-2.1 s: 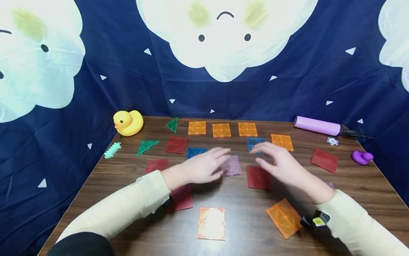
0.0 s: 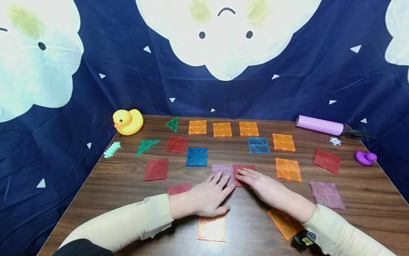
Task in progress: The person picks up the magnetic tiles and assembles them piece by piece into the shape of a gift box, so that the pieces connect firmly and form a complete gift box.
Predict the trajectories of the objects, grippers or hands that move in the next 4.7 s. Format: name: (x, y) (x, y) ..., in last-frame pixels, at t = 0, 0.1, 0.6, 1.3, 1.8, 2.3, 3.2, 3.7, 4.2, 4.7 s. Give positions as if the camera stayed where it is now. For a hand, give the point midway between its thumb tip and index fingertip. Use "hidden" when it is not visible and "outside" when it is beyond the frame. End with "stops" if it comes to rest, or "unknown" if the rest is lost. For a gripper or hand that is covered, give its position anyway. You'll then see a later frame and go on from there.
light blue square magnetic tile: (259, 145) (259, 145) (259, 145) (255, 147) (246, 152) (243, 155) stops
dark blue square magnetic tile: (197, 156) (197, 156) (197, 156) (197, 156) (197, 156) (197, 156) (198, 155) (200, 153) (215, 151) (222, 154)
left hand: (228, 195) (228, 195) (228, 196) (230, 196) (231, 196) (230, 195) (202, 165) (197, 162) (213, 161) (221, 165)
right hand: (238, 181) (238, 181) (243, 162) (248, 153) (239, 161) (235, 163) (235, 177) stops

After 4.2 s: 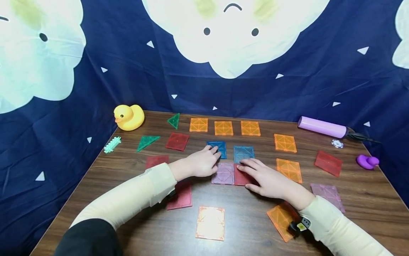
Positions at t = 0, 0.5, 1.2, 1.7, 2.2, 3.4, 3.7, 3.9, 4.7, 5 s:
orange square magnetic tile: (289, 170) (289, 170) (289, 170) (288, 169) (275, 161) (261, 154) stops
orange square magnetic tile: (286, 221) (286, 221) (286, 221) (286, 221) (286, 221) (286, 221) (286, 222) (285, 217) (266, 175) (264, 175)
left hand: (214, 160) (221, 165) (227, 174) stops

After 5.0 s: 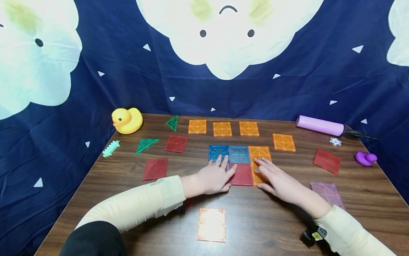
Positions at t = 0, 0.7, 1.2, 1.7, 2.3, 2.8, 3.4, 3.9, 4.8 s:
red square magnetic tile: (176, 144) (178, 143) (184, 147) (196, 152) stops
red square magnetic tile: (180, 199) (180, 199) (180, 199) (180, 199) (180, 199) (179, 197) (190, 179) (196, 172) hidden
right hand: (251, 180) (243, 176) unknown

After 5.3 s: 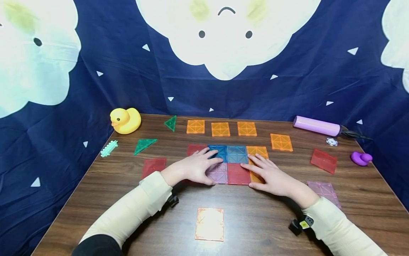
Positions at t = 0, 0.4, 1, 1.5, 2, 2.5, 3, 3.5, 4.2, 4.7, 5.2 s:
orange square magnetic tile: (220, 129) (220, 129) (220, 129) (220, 129) (220, 131) (218, 140) stops
orange square magnetic tile: (247, 129) (247, 129) (247, 129) (247, 129) (247, 129) (247, 129) (247, 129) (248, 128) (242, 139) (237, 143) (237, 143)
left hand: (214, 173) (214, 176) (215, 179) (214, 143) (213, 141) (209, 151) (217, 145) (242, 135) (234, 146) (231, 151) (228, 155)

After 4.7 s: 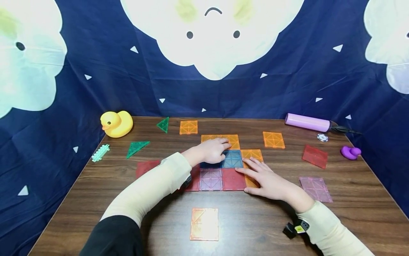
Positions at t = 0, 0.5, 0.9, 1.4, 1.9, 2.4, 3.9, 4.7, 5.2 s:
orange square magnetic tile: (204, 224) (204, 224) (204, 224) (204, 224) (204, 224) (203, 224) (201, 206) stops
purple square magnetic tile: (316, 189) (316, 189) (316, 189) (316, 189) (316, 189) (316, 189) (316, 189) (312, 192) (276, 208)
left hand: (224, 150) (221, 154) (206, 169) (200, 179) stops

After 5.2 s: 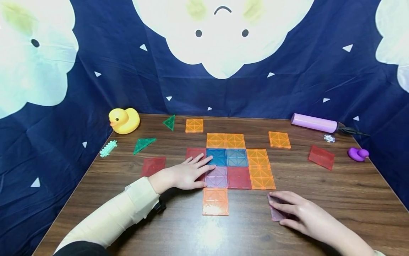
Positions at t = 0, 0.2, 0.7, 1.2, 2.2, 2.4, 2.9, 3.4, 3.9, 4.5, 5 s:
orange square magnetic tile: (258, 158) (258, 158) (258, 158) (258, 158) (258, 158) (259, 157) (255, 154) (253, 154) stops
orange square magnetic tile: (262, 178) (262, 178) (262, 178) (262, 178) (262, 179) (263, 178) (259, 175) (257, 174) (254, 173) stops
purple square magnetic tile: (282, 207) (267, 210) (242, 202) (241, 202) (242, 202) (242, 202) (242, 202) (243, 196) (244, 187) stops
left hand: (206, 176) (206, 176) (206, 176) (210, 178) (231, 206) (231, 206) (231, 206) (230, 203) (233, 185) (230, 180) (182, 152)
right hand: (268, 213) (253, 215) (229, 209) (229, 204) (267, 159) (268, 158) (259, 155) (253, 151) (248, 151) (247, 151) (247, 156)

